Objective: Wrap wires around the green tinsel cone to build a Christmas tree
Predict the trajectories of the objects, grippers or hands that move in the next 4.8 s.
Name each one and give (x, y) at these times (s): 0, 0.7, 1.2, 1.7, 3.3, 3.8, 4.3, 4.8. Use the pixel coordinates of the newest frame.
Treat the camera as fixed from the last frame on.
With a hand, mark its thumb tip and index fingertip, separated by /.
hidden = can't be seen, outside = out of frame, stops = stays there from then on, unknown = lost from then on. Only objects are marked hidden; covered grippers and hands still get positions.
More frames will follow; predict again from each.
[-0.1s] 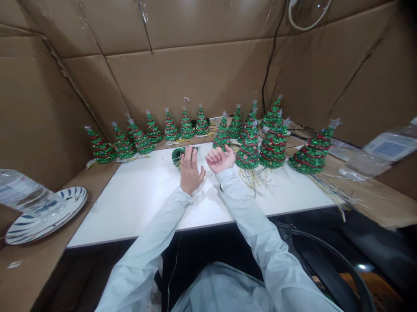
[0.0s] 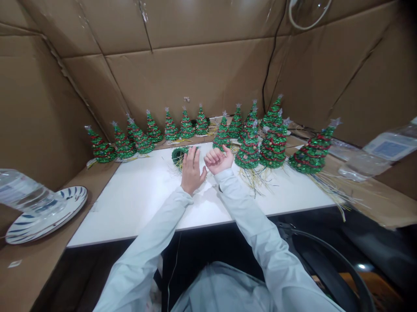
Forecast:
small green tinsel Christmas tree: (180, 156) (180, 156) (180, 156) (180, 156) (171, 149) (142, 128) (160, 143) (167, 143)
left hand: (205, 168)/(200, 150) (202, 163)/(204, 155) (194, 157)/(197, 157) (195, 157)/(198, 157) (152, 157)/(155, 150) (150, 155)/(163, 149) (156, 153)/(163, 149) (151, 153)/(156, 153)
right hand: (224, 144)/(223, 158) (205, 150)/(207, 154) (196, 157)/(197, 155) (196, 157)/(197, 156) (168, 134)/(171, 132) (137, 134)/(138, 114) (161, 154)/(153, 123) (160, 137)/(163, 119)

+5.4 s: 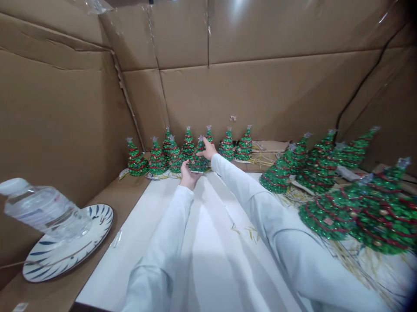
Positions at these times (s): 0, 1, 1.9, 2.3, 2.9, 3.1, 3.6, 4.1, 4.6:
small green tinsel Christmas tree: (334, 211) hidden (326, 184) (222, 228) (243, 210) (263, 197) (236, 191) (224, 199) (257, 169)
left hand: (190, 160)/(193, 159) (230, 181)/(230, 181) (213, 189)/(212, 185) (191, 173)/(192, 167) (172, 180)/(174, 177) (177, 179)/(178, 176) (183, 174)/(185, 169) (149, 177)/(152, 171) (178, 174)/(182, 169)

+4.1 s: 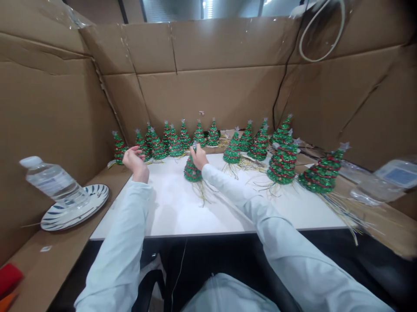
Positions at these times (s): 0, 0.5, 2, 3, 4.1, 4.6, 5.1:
small green tinsel Christmas tree: (193, 167) (214, 146) hidden (219, 150) (232, 132) (229, 141) (201, 163)
left hand: (136, 152)/(137, 148) (157, 151)/(160, 148) (168, 159)/(169, 156) (170, 165)/(171, 162) (169, 167)/(171, 165) (175, 164)/(176, 162) (187, 161)/(195, 162)
right hand: (190, 148)/(191, 149) (222, 125)/(220, 128) unknown

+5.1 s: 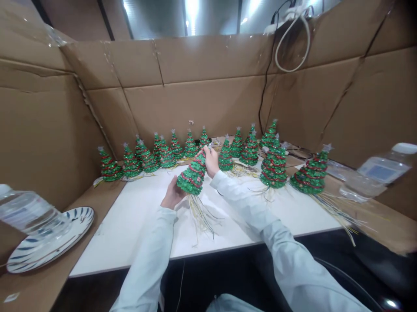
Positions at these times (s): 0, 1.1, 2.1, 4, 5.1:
small green tinsel Christmas tree: (194, 174) (196, 177) (192, 174) (179, 168) (189, 172)
left hand: (179, 174)/(188, 173) (182, 176)/(194, 175) (177, 174)/(188, 172) (164, 174)/(177, 170) (175, 175)/(186, 169)
right hand: (205, 143)/(201, 149) (213, 156)/(212, 153) (226, 156)/(225, 156) (241, 159)/(244, 153) (187, 199)/(200, 160)

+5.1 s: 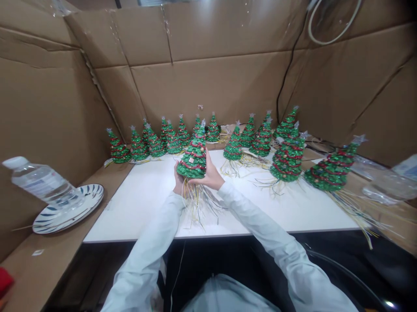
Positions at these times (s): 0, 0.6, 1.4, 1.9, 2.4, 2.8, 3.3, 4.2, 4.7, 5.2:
small green tinsel Christmas tree: (194, 159) (202, 153) (206, 157) (213, 154) (214, 155) (201, 157) (201, 157) (198, 155) (199, 159) (202, 156)
left hand: (179, 161)/(191, 155) (182, 160)/(195, 157) (184, 160)/(187, 153) (185, 161)/(188, 154) (190, 161)/(188, 152) (205, 172)/(197, 156) (202, 171)/(195, 157) (204, 171)/(191, 155) (199, 166)/(195, 159) (207, 174)/(195, 156)
right hand: (190, 185)/(206, 146) (193, 176)/(214, 145) (207, 159)/(213, 149) (214, 155)/(221, 147) (205, 167)/(223, 145) (198, 175)/(210, 150) (201, 175)/(207, 153) (206, 162)/(206, 163) (211, 159)/(211, 158) (213, 157)/(214, 159)

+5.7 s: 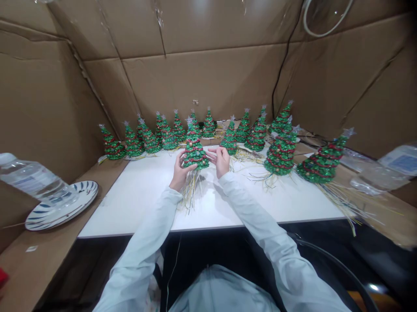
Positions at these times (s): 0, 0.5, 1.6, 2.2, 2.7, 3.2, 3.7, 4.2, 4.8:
small green tinsel Christmas tree: (194, 152) (193, 158) (197, 164) (195, 162) stops
left hand: (196, 166)/(186, 151) (189, 158)/(194, 156) (192, 162)/(193, 158) unknown
right hand: (219, 146)/(216, 152) (201, 159)/(200, 155) (205, 163)/(203, 155) (203, 159)/(200, 153) (199, 176)/(188, 171) (197, 175)/(191, 177) (192, 173)/(193, 176) (193, 179)/(194, 178) (195, 178)/(193, 177)

